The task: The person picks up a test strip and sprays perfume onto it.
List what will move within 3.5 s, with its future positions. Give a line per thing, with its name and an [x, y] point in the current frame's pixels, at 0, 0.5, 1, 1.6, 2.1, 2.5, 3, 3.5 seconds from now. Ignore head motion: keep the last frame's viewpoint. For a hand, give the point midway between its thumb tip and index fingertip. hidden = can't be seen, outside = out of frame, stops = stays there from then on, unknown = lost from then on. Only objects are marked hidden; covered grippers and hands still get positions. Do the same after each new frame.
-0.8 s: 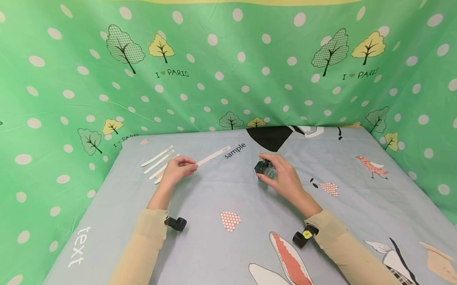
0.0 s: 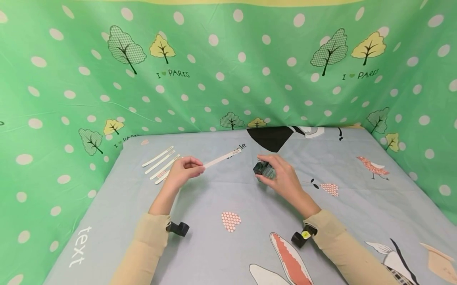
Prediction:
white paper test strip: [221, 158] [219, 158] [206, 158] [189, 162] [182, 165] [179, 168] stops
dark glass perfume bottle: [265, 170] [264, 169] [265, 169] [264, 170] [264, 169] [264, 169] [265, 167] [262, 159]
left hand: [199, 167] [198, 167] [187, 168] [171, 172] [165, 176] [163, 179] [161, 181] [159, 180]
right hand: [255, 167] [255, 167] [255, 167] [255, 167] [254, 166] [254, 166] [255, 163] [254, 155]

